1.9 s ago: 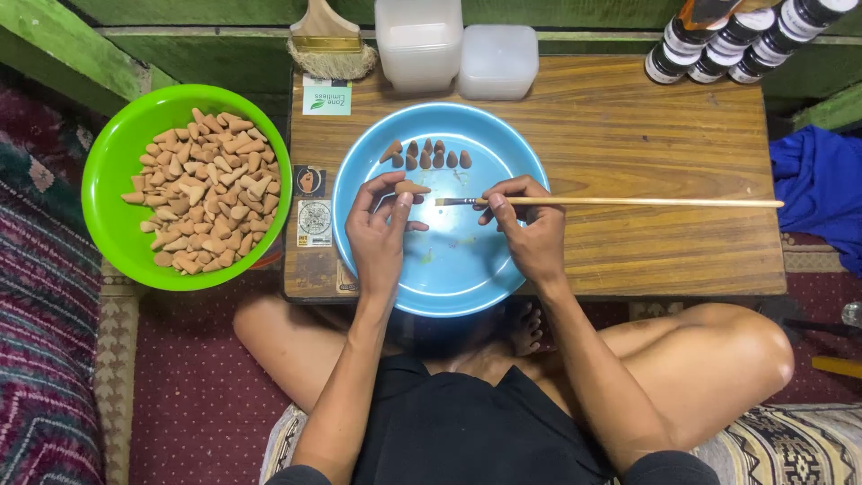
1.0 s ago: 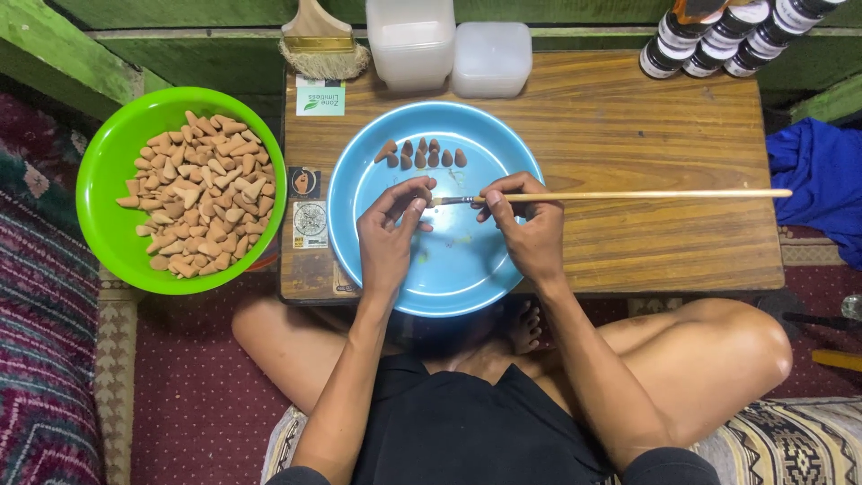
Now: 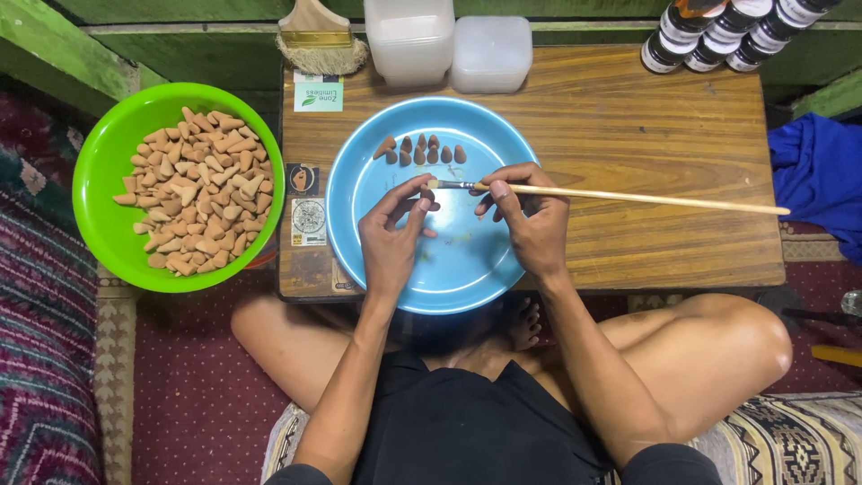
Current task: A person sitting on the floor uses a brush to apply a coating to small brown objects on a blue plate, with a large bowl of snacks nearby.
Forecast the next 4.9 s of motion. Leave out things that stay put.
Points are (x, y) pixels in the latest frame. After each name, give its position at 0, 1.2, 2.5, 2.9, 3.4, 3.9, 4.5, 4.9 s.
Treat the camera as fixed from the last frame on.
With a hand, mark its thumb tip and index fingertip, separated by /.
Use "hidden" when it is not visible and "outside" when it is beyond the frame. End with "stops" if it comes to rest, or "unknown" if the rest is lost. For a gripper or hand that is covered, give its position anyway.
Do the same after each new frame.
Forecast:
long thin wooden paintbrush: (609, 197) (606, 194) (615, 190) (613, 188) (614, 186) (628, 111) (571, 97) (531, 111)
small brown cone: (428, 191) (430, 192) (422, 205) (420, 206) (426, 203) (452, 134) (455, 137) (457, 139)
left hand: (429, 199)/(429, 175) (436, 201)/(429, 173) (405, 191)/(417, 200) (400, 188)/(421, 209) (429, 199)/(422, 194) (447, 137)/(450, 128) (452, 142)/(450, 137) (375, 133)/(375, 119)
right hand: (493, 181)/(487, 183) (497, 181)/(488, 185) (504, 189)/(498, 189) (503, 190)/(497, 190) (503, 188)/(497, 188) (505, 122)/(506, 122) (482, 135)/(484, 133) (416, 118)/(412, 115)

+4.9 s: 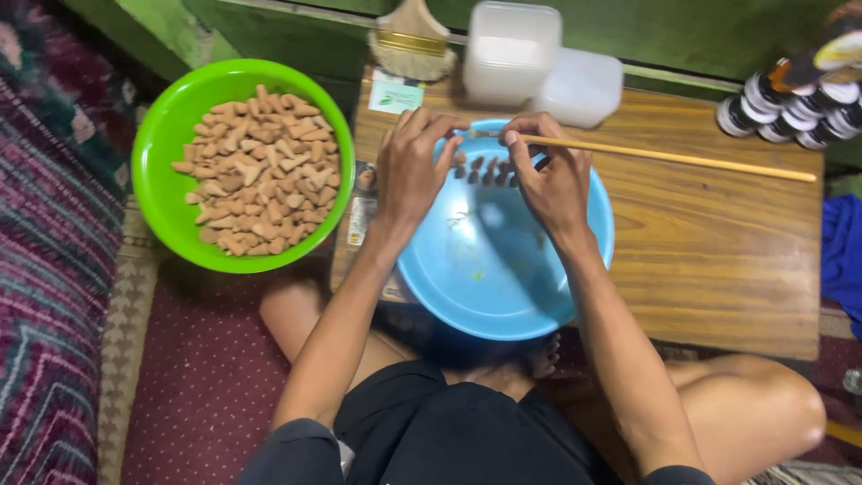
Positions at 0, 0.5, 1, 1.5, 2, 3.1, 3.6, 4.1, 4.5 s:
long thin wooden paintbrush: (633, 152) (404, 119) (385, 127) (623, 184) (711, 243) (677, 252) (692, 251) (684, 253) (683, 253)
small brown cone: hidden hidden hidden (424, 193) (499, 218) (491, 234) (496, 227) stops
left hand: (459, 142)/(465, 129) (270, 181)/(269, 169) (291, 192)/(286, 180) (435, 205)/(432, 184) (502, 228)/(511, 201) (498, 234)/(494, 215) (495, 234)/(500, 212) stops
right hand: (511, 136)/(508, 133) (306, 160)/(304, 150) (308, 168)/(305, 161) (490, 186)/(485, 179) (582, 228)/(572, 228) (559, 234)/(551, 234) (565, 234)/(559, 233) stops

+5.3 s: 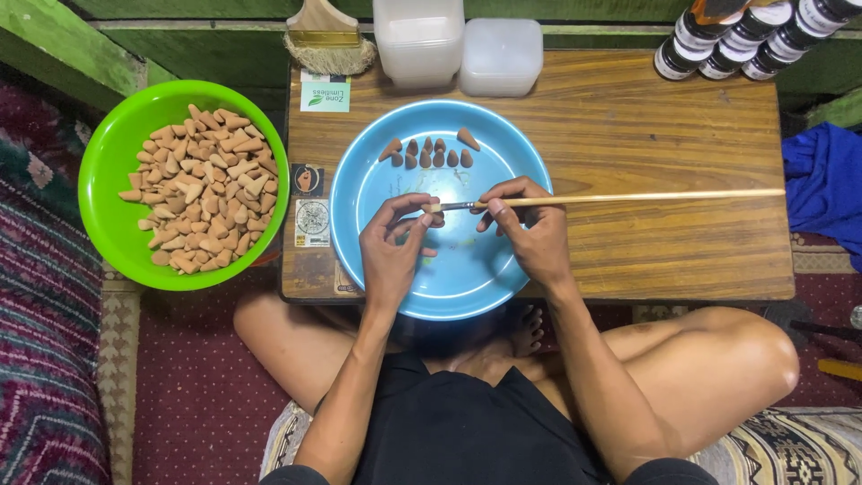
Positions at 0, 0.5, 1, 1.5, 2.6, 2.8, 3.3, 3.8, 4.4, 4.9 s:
long thin wooden paintbrush: (606, 198) (618, 190) (613, 194) (603, 192) (604, 197) (621, 195) (610, 192) (632, 188) (592, 99) (596, 105)
small brown cone: (432, 212) (432, 218) (423, 212) (431, 224) (432, 235) (433, 233) (435, 228) (437, 219) (456, 136) hidden
left hand: (429, 216)/(428, 195) (433, 219)/(427, 204) (413, 213)/(409, 195) (414, 216)/(426, 214) (411, 207)/(428, 237) (413, 211)/(431, 239) (425, 217)/(434, 230) (438, 217)/(431, 213) (457, 138)/(461, 136) (455, 135)/(456, 122)
right hand: (492, 201)/(487, 200) (492, 205)/(489, 207) (502, 207)/(498, 205) (500, 210)/(495, 207) (495, 220)/(493, 219) (513, 210)/(509, 208) (507, 209)/(502, 207) (513, 197)/(511, 199) (490, 133)/(492, 130) (491, 132)/(491, 129)

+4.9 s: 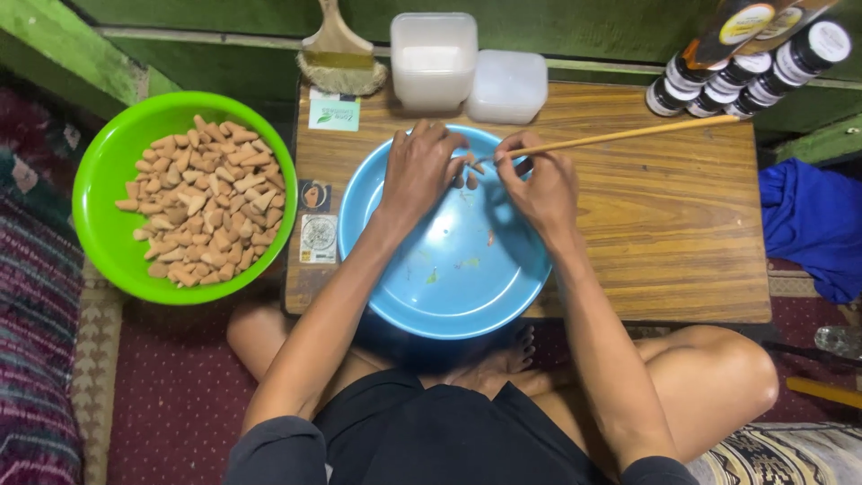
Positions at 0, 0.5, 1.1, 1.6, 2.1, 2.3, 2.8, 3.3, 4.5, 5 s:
long thin wooden paintbrush: (602, 139) (478, 131) (320, 124) (482, 155) (596, 228) (617, 240) (617, 254) (602, 260) stops
small brown cone: hidden hidden hidden (307, 201) (434, 241) (437, 244) stops
left hand: (462, 161)/(464, 148) (315, 182)/(310, 178) (252, 207)/(250, 198) (296, 199)/(298, 177) (430, 245)/(429, 228) (429, 240)/(430, 224) (443, 248)/(442, 230) (440, 252)/(439, 230) stops
right hand: (500, 160)/(500, 157) (365, 173)/(360, 168) (250, 178)/(245, 173) (368, 183)/(362, 175) (487, 228)/(484, 227) (507, 241)/(504, 242) (510, 241)/(505, 241) (497, 244)/(492, 243) (501, 243)/(497, 241) (492, 243)/(488, 244)

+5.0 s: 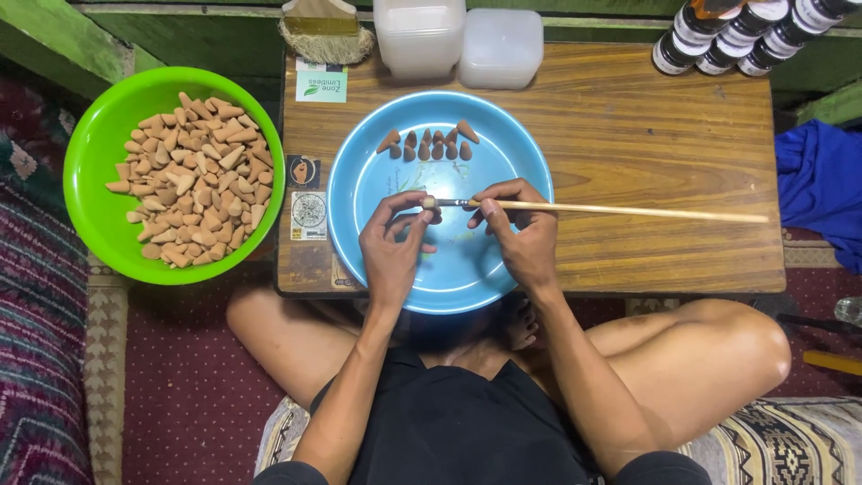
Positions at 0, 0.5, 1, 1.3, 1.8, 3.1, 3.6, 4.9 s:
long thin wooden paintbrush: (597, 209) (607, 207) (614, 210) (610, 209) stops

